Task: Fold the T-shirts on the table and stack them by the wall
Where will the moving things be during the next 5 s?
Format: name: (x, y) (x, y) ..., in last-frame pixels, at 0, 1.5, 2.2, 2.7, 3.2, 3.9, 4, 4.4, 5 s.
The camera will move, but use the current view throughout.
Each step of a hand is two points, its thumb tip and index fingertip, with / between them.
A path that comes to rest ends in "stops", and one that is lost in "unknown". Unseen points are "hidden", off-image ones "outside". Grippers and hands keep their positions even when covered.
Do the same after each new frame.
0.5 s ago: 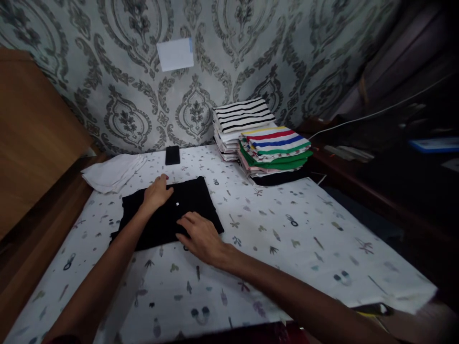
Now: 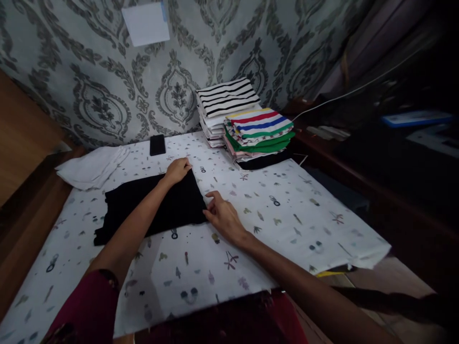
black T-shirt: (161, 204) (152, 204) (154, 204) (137, 209) (123, 205) (115, 210) (114, 210) (119, 212) (119, 206)
left hand: (189, 166)/(190, 167) (199, 221)/(201, 217) (181, 194)/(166, 178) (148, 178)/(152, 175) (113, 193)/(116, 192) (104, 197)/(105, 188) (103, 195)/(102, 187) (143, 175)/(144, 176) (132, 168)/(132, 170)
right hand: (206, 211)/(205, 198) (214, 218)/(207, 217) (191, 197)/(196, 191) (156, 194)/(159, 184) (106, 230)/(117, 199) (88, 239)/(83, 217) (90, 242)/(79, 233) (101, 265)/(98, 242) (110, 253)/(104, 237)

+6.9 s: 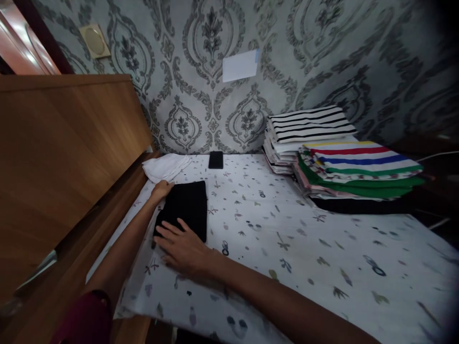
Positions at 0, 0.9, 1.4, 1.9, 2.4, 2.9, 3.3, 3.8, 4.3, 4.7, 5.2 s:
black T-shirt: (184, 207) (183, 211) (179, 209) (182, 211) (181, 209) (185, 195) (240, 196) (384, 126) (336, 100) (328, 109) (323, 115)
left hand: (174, 184)/(172, 187) (187, 183)/(184, 183) (169, 189)/(169, 185) (177, 190)/(176, 189) (177, 190)/(176, 188) (177, 189)/(174, 187) (211, 179)/(210, 177) (298, 122)/(297, 117) (297, 112)/(295, 106) (296, 123)/(290, 120) (310, 117)/(300, 105)
right hand: (162, 259)/(156, 240) (204, 218)/(208, 213) (182, 208)/(182, 199) (202, 216)/(213, 203) (159, 230)/(151, 225) (190, 215)/(188, 208) (285, 201)/(274, 195) (441, 124)/(445, 108) (372, 103)/(360, 97) (361, 119)/(346, 113) (325, 105)/(321, 100)

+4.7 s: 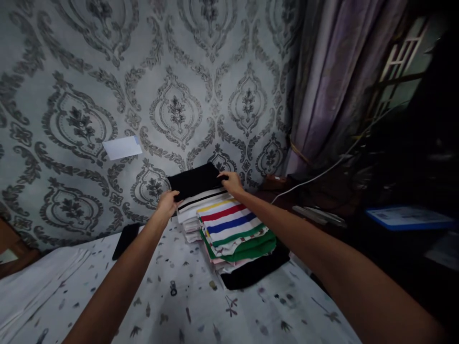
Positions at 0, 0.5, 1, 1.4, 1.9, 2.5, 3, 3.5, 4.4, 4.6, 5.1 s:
white T-shirt: (37, 291) (37, 291) (37, 291) (39, 275) outside outside (211, 330) outside outside outside outside
left hand: (181, 192)/(175, 190) (191, 184)/(184, 174) (189, 200)/(184, 189) (22, 303)/(23, 296) outside unknown
right hand: (224, 182)/(215, 177) (199, 174)/(198, 169) (203, 181)/(205, 176) (197, 186)/(197, 182) (99, 299)/(102, 282) outside unknown

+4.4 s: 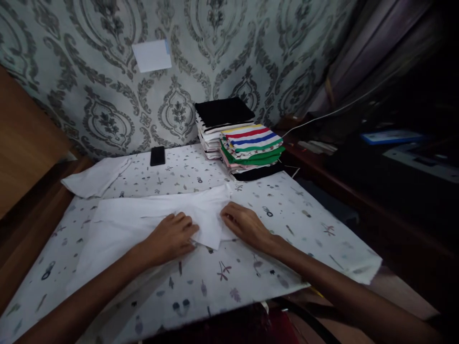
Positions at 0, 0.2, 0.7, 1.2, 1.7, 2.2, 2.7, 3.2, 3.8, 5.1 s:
white T-shirt: (151, 225) (155, 221) (172, 215) (162, 228) (171, 247) (169, 241) (163, 225) (168, 221) (169, 217) (178, 210)
left hand: (193, 239)/(194, 234) (199, 232)/(198, 237) (180, 155)/(180, 153) (193, 211)/(186, 213) (154, 217)/(153, 218) (106, 200)/(105, 200) (90, 174)/(92, 176) (109, 177)/(108, 179) (179, 177)/(182, 173) (189, 150)/(187, 143)
right hand: (225, 217)/(223, 222) (228, 223)/(226, 220) (227, 222)/(224, 217) (205, 212)/(199, 194) (235, 246)/(226, 243) (181, 159)/(184, 159) (194, 136)/(196, 135) (189, 155)/(187, 147) (213, 163)/(212, 163) (192, 176)/(195, 166)

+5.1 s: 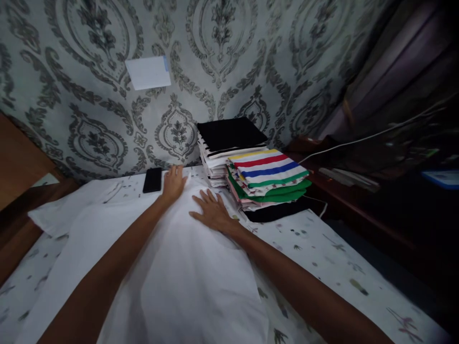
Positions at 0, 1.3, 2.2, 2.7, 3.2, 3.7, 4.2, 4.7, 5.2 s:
white T-shirt: (169, 263) (136, 283) (128, 317) (127, 314) (130, 313) (147, 281) (148, 275) (133, 306) (132, 304)
left hand: (187, 178)/(185, 168) (151, 329)/(164, 284) outside outside (108, 298)/(118, 262) (90, 224)/(96, 213) (92, 211)/(96, 210) (53, 273)/(67, 267) (51, 275)/(64, 270)
right hand: (190, 213)/(194, 197) (227, 278)/(222, 251) (234, 329)/(220, 301) outside (153, 322)/(148, 283) (184, 184)/(184, 181) (180, 167)/(182, 167) (218, 246)/(209, 243) (216, 227)/(213, 227)

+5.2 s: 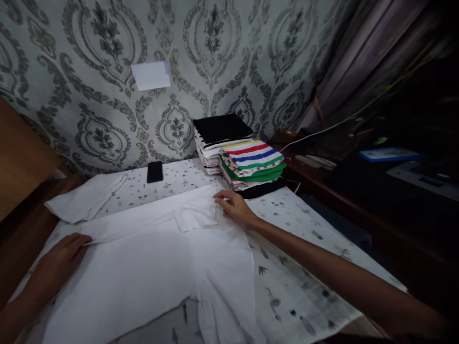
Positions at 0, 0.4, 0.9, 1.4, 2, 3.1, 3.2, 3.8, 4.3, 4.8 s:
white T-shirt: (154, 258) (162, 257) (160, 260) (155, 260) (164, 259) (165, 260) (165, 258) (162, 257) (161, 257) (164, 255)
left hand: (84, 245)/(91, 244) (78, 250)/(88, 245) (86, 223)/(88, 223) (85, 221)/(87, 225) (111, 233)/(115, 222) (169, 220)/(174, 218) (169, 216)/(175, 211) (135, 293)/(143, 268) outside/(89, 324) (74, 327)/(84, 322)
right hand: (214, 200)/(212, 201) (209, 192)/(209, 191) (214, 183)/(213, 186) (209, 185)/(210, 180) (208, 201)/(203, 199) (214, 215)/(207, 215) (202, 214)/(197, 207) (229, 266)/(217, 252) (247, 306)/(236, 313) outside/(234, 337)

